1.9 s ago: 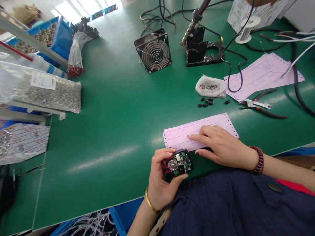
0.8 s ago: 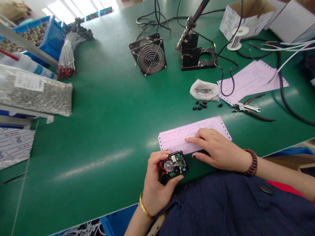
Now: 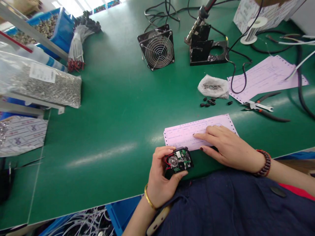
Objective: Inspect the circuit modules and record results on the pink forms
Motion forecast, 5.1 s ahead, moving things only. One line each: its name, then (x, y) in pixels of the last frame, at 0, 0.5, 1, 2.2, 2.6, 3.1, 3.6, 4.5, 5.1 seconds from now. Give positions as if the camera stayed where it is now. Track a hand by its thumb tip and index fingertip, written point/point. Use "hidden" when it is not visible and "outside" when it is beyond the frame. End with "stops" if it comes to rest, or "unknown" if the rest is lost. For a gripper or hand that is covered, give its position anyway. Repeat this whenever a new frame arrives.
black circuit module with white cable: (179, 161) (179, 161) (178, 160) (178, 160) (178, 159) (178, 159) (178, 158) (178, 158) (188, 167)
left hand: (185, 171)/(173, 154) (186, 170)/(173, 154) (185, 171)/(172, 154) (183, 169)/(167, 151) (182, 168)/(166, 158) (182, 168)/(166, 161) (181, 168)/(166, 156) (182, 167)/(167, 157) (189, 174)/(194, 161)
right hand: (201, 147)/(195, 138) (201, 147)/(195, 138) (201, 148)/(195, 137) (205, 144)/(198, 136) (205, 144)/(198, 136) (205, 144)/(197, 136) (205, 143)/(197, 136) (206, 142)/(198, 136) (209, 142)/(200, 135)

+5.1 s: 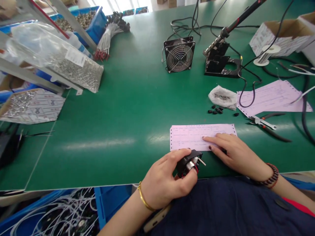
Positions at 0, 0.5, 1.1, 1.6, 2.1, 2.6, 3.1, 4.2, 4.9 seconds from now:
black circuit module with white cable: (190, 163) (188, 159) (185, 156) (179, 140) (182, 132) (182, 132) (178, 128) (182, 128) (182, 128)
left hand: (189, 170)/(196, 158) (185, 169)/(193, 167) (184, 165)/(180, 153) (186, 147)/(175, 130) (190, 139)/(181, 126) (187, 137)/(180, 122) (182, 134)/(177, 118) (215, 182)/(215, 146) (209, 176)/(214, 147)
right hand: (211, 146)/(203, 140) (210, 146)/(202, 140) (210, 150)/(205, 139) (229, 147)/(221, 139) (239, 143)/(232, 138) (241, 144)/(233, 139) (241, 142)/(234, 137) (251, 137)/(239, 134) (254, 137)/(248, 134)

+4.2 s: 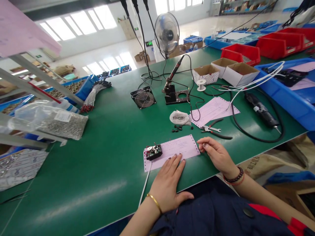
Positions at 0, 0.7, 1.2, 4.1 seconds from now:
left hand: (193, 198)/(186, 160) (190, 193)/(185, 162) (185, 193)/(185, 163) unknown
right hand: (203, 144)/(197, 144) (206, 144)/(202, 143) (206, 144)/(202, 143) outside

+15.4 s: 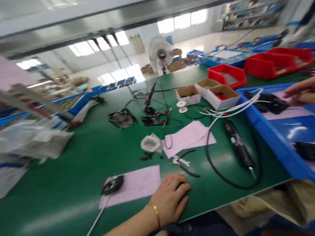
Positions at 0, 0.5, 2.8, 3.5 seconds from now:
black circuit module with white cable: (113, 184) (111, 191) (283, 122) (279, 135)
left hand: (184, 199)/(191, 191) (116, 198)/(120, 177) (287, 119)/(273, 111) outside

